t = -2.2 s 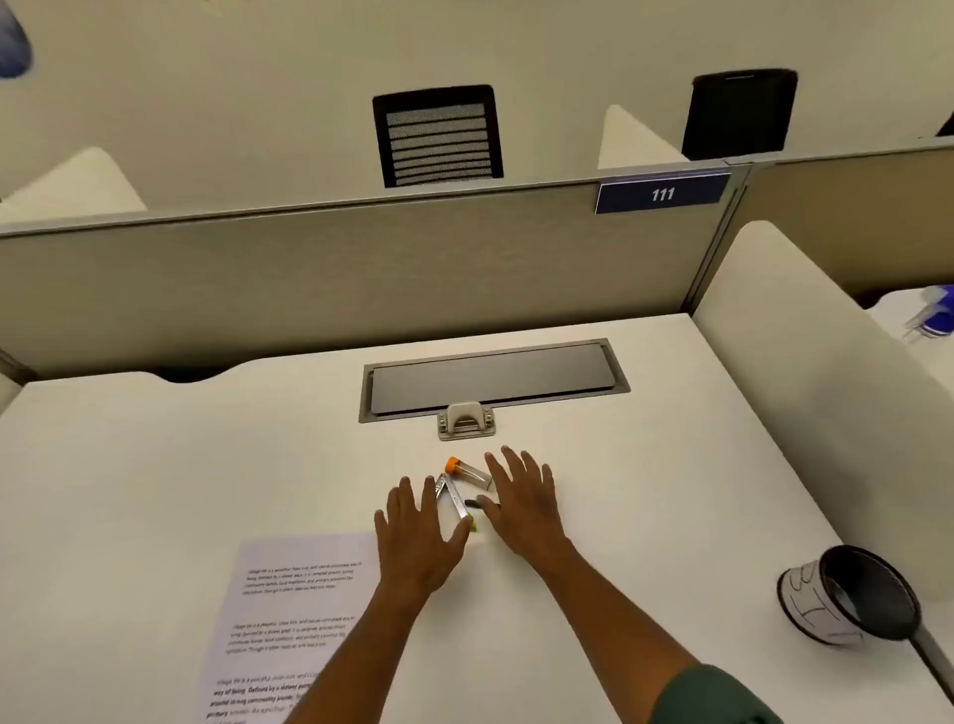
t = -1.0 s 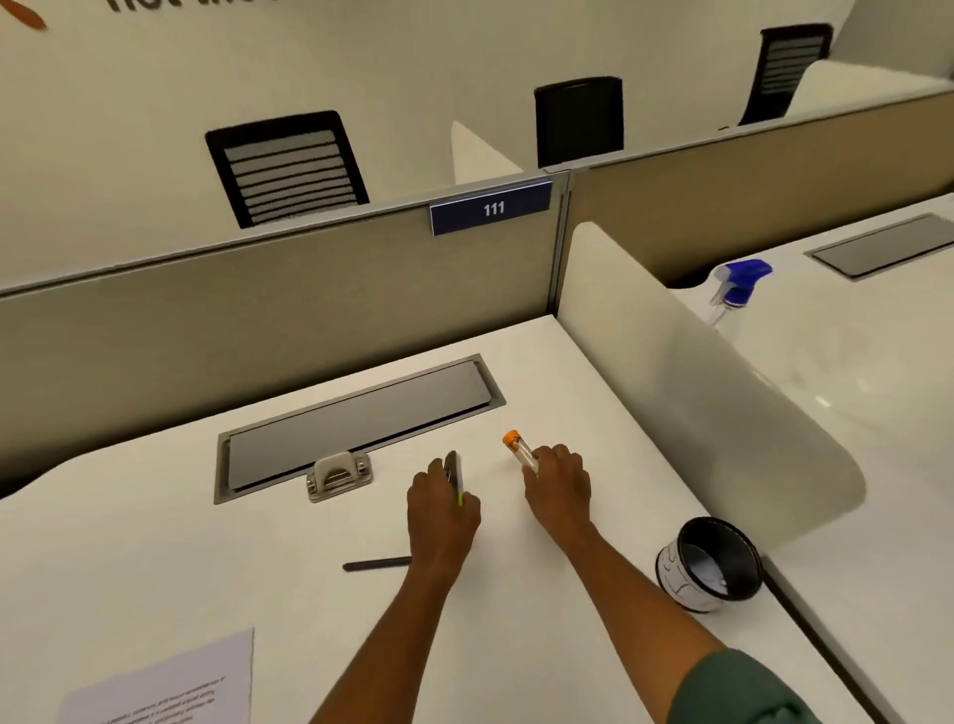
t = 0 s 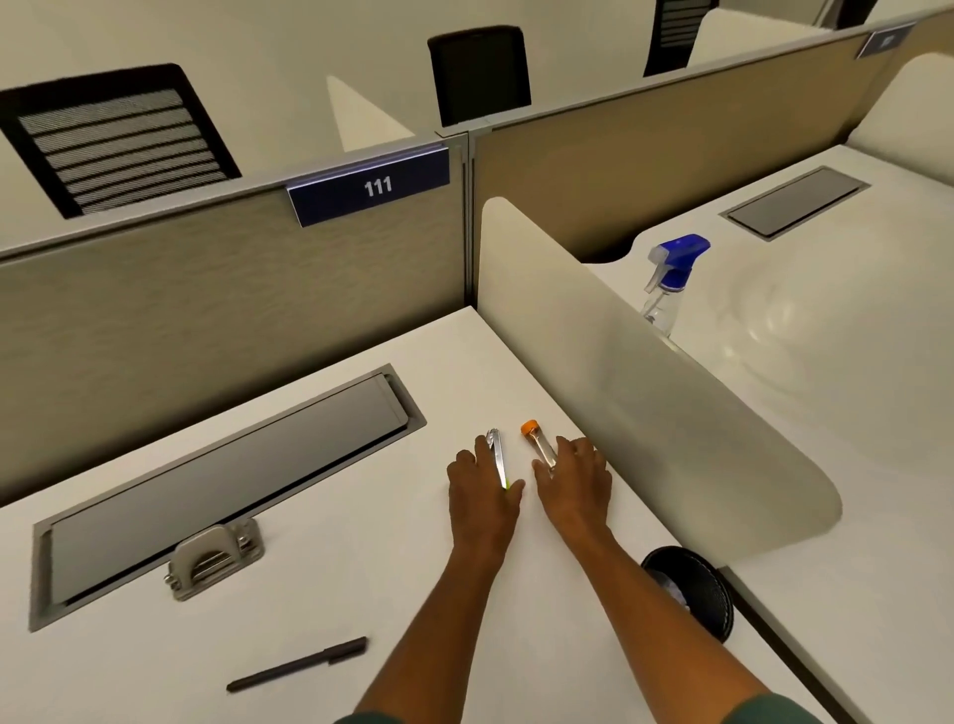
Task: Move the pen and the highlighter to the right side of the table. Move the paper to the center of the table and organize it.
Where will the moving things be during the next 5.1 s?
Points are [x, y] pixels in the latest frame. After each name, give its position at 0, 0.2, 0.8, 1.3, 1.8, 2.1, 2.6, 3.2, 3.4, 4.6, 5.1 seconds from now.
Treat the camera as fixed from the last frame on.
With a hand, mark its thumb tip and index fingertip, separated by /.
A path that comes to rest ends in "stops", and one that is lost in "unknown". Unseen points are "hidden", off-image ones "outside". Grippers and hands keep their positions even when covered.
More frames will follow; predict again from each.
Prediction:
black pen: [298, 664] [298, 664] [298, 664] [287, 679] [407, 579] [507, 517] [541, 495] [546, 516] stops
left hand: [521, 478]/[481, 436] [505, 486]/[461, 443] [308, 639]/[256, 595] outside [337, 684]/[285, 624] [430, 624]/[379, 562] [479, 592]/[429, 530] [358, 693]/[282, 624] outside/[179, 717] outside outside
right hand: [540, 458]/[561, 443] [515, 467]/[546, 429] [325, 623]/[348, 539] outside/[310, 708] [438, 637]/[424, 619] [525, 568]/[518, 555] [550, 531]/[548, 525] [398, 577]/[416, 530] [309, 647]/[332, 579] outside outside

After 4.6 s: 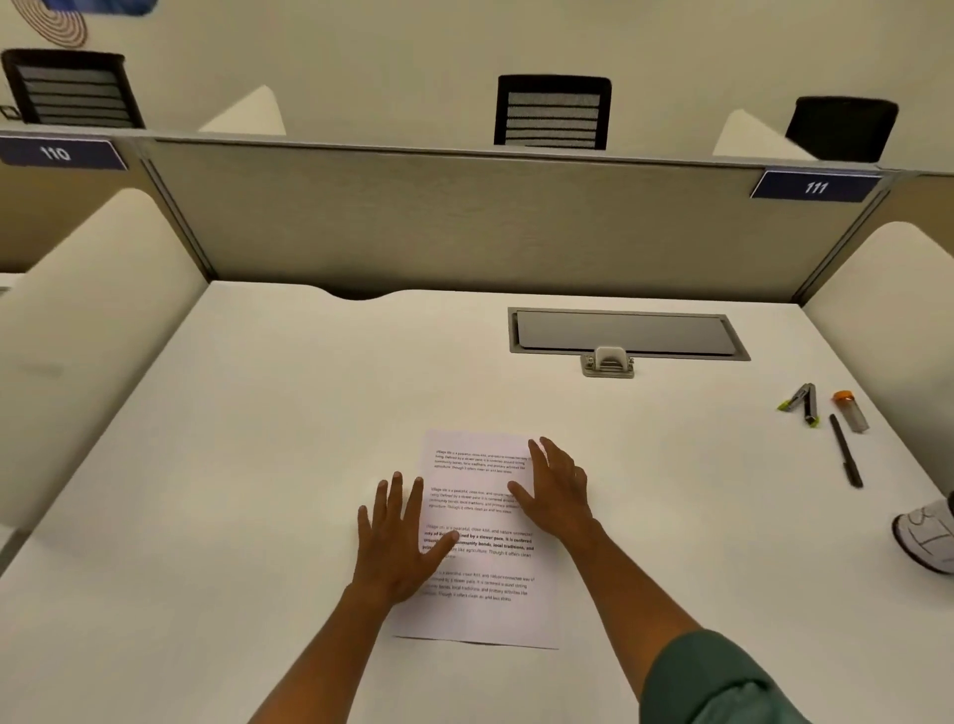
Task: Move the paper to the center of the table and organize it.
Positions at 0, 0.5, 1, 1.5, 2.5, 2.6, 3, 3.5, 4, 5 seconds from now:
stack of printed paper sheets: [480, 533] [481, 535] [486, 536] [504, 536] [580, 487] [584, 483] [595, 470] stops
left hand: [456, 531]/[414, 476] [448, 640]/[429, 516] [452, 639]/[437, 514] [452, 623]/[460, 502] [514, 496]/[485, 476] [525, 500]/[486, 492] [559, 538]/[517, 504] [549, 538]/[513, 506] [542, 534]/[514, 502] [531, 536]/[524, 510]
right hand: [511, 482]/[535, 441] [518, 464]/[536, 434] [517, 456]/[533, 440] [574, 458]/[571, 450] [691, 511]/[691, 496] [693, 515]/[693, 498] [698, 519]/[701, 504] [700, 519]/[705, 508] [689, 514]/[699, 500] [686, 544]/[692, 502]

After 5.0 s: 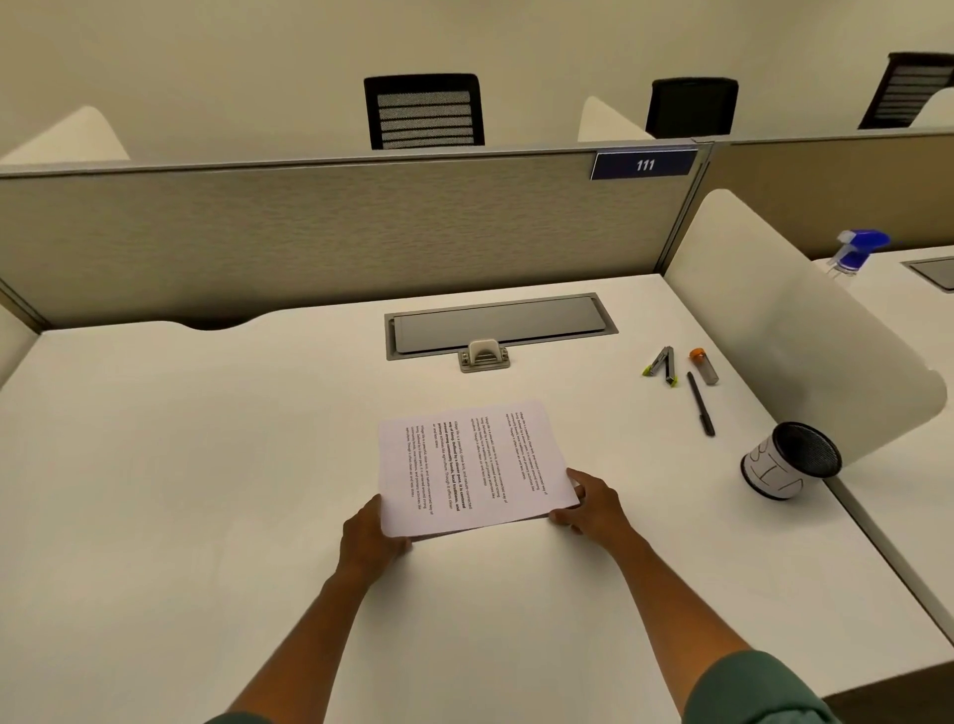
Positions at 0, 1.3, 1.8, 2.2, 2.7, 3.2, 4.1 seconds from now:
left hand: [405, 546]/[396, 522] [410, 543]/[392, 521] [411, 541]/[393, 517] [408, 539]/[393, 519] [405, 540]/[391, 515] [406, 515]/[387, 524] [388, 513]/[386, 502]
right hand: [556, 522]/[563, 479] [548, 521]/[565, 472] [546, 519]/[566, 473] [546, 518]/[566, 471] [546, 517]/[562, 475] [542, 512]/[555, 482] [572, 489]/[573, 486]

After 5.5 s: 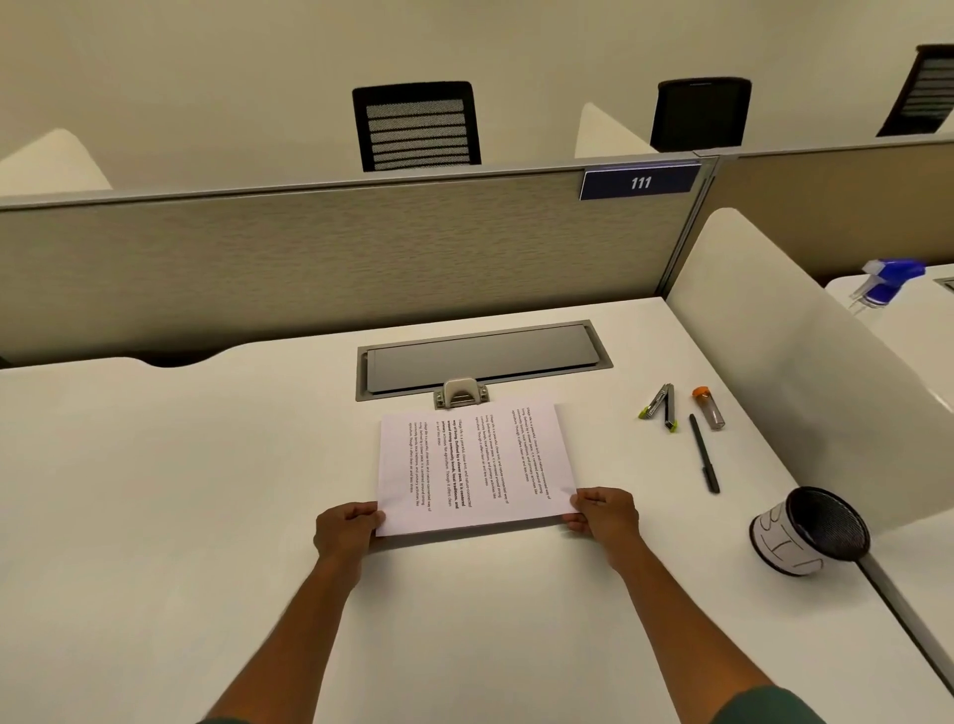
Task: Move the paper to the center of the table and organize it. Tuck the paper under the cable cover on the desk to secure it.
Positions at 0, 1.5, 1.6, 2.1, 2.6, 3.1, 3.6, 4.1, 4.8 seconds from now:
left hand: [383, 519]/[378, 509] [376, 505]/[371, 494] [375, 504]/[370, 494] [374, 503]/[370, 493] [376, 503]/[370, 492] [376, 502]/[371, 490] [370, 496]/[377, 503] [395, 436]/[384, 441] [451, 357]/[435, 353]
right hand: [574, 502]/[573, 500] [562, 487]/[561, 482] [561, 486]/[560, 482] [561, 484]/[559, 483] [564, 486]/[562, 482] [567, 485]/[564, 475] [568, 477]/[569, 471] [558, 476]/[575, 459] [556, 475]/[575, 463]

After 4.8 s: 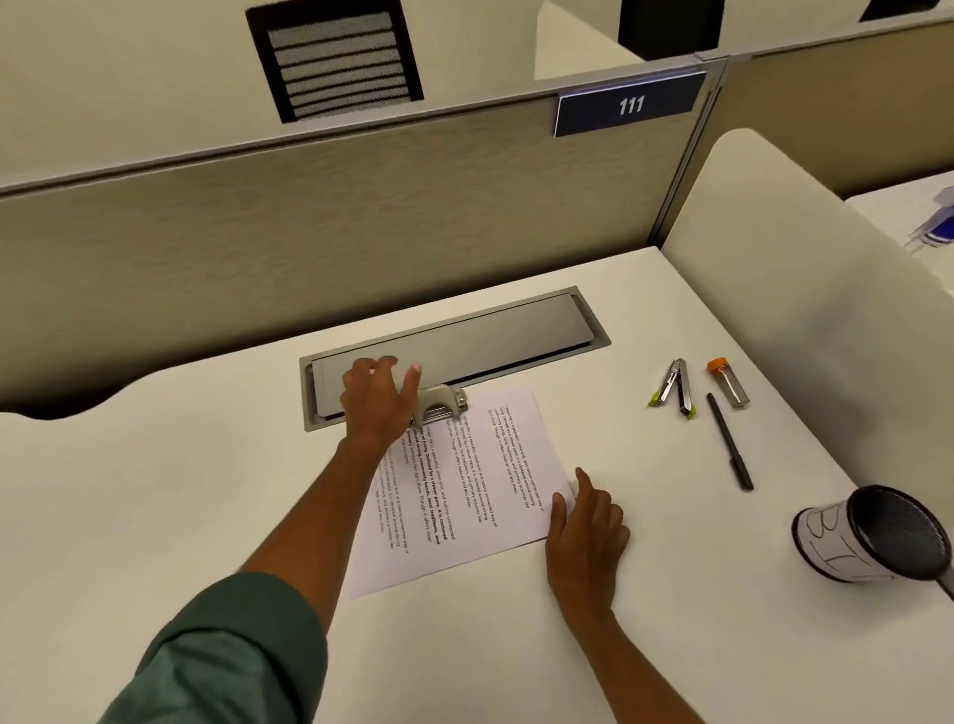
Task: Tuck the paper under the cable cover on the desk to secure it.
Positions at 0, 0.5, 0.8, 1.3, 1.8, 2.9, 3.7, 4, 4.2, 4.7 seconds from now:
left hand: [415, 367]/[394, 360] [455, 344]/[432, 331] [462, 348]/[437, 333] [462, 350]/[438, 330] [463, 352]/[434, 326] [460, 352]/[430, 322] [464, 347]/[432, 317] [461, 343]/[428, 321] [442, 359]/[411, 337] [418, 434]/[390, 414]
right hand: [562, 500]/[582, 478] [558, 499]/[580, 478] [549, 498]/[576, 479] [548, 496]/[567, 465] [535, 499]/[565, 465] [535, 499]/[565, 464] [535, 502]/[564, 464] [536, 502]/[565, 465] [535, 502]/[568, 464] [501, 461]/[529, 433]

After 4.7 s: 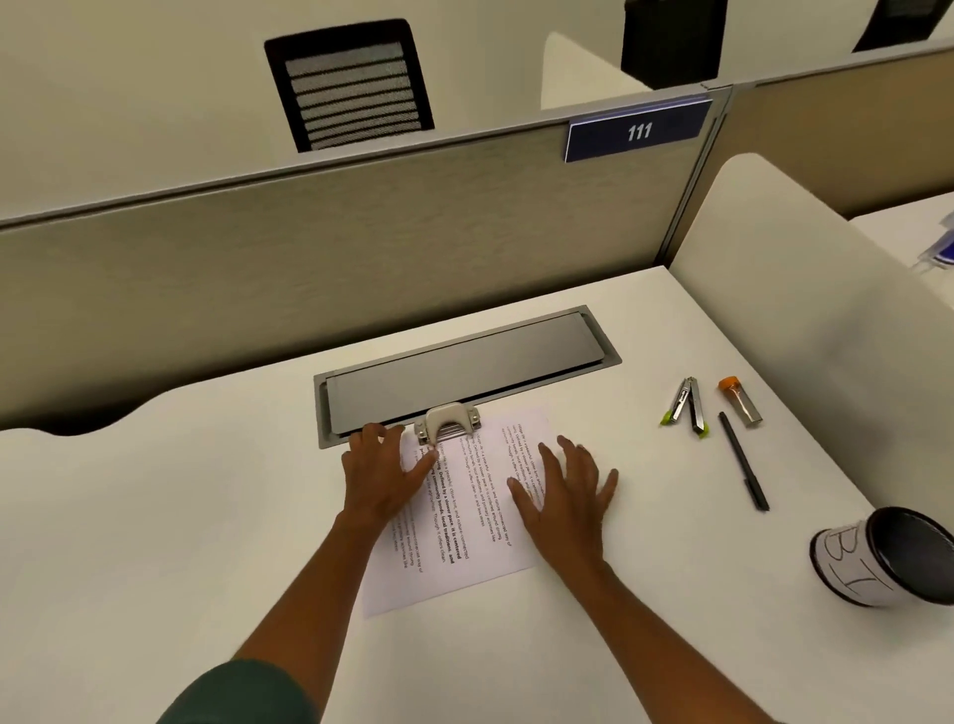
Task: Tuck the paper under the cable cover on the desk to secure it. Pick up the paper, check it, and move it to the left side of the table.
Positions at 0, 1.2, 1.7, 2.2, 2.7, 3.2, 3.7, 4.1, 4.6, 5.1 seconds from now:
stack of printed paper sheets: [458, 506] [464, 514] [468, 537] [477, 596] [483, 660] [481, 694] [457, 716] [419, 689] [362, 641] [341, 707]
left hand: [433, 453]/[404, 432] [435, 445]/[410, 438] [429, 453]/[413, 459] [425, 507]/[411, 515] [398, 606]/[384, 632] [388, 701]/outside outside outside outside outside
right hand: [515, 480]/[543, 452] [469, 433]/[485, 416] [481, 436]/[491, 429] [497, 487]/[492, 476] [505, 587]/[499, 558] [538, 667]/[548, 632] outside/[577, 714] outside/[531, 688] [454, 685]/[457, 676] outside

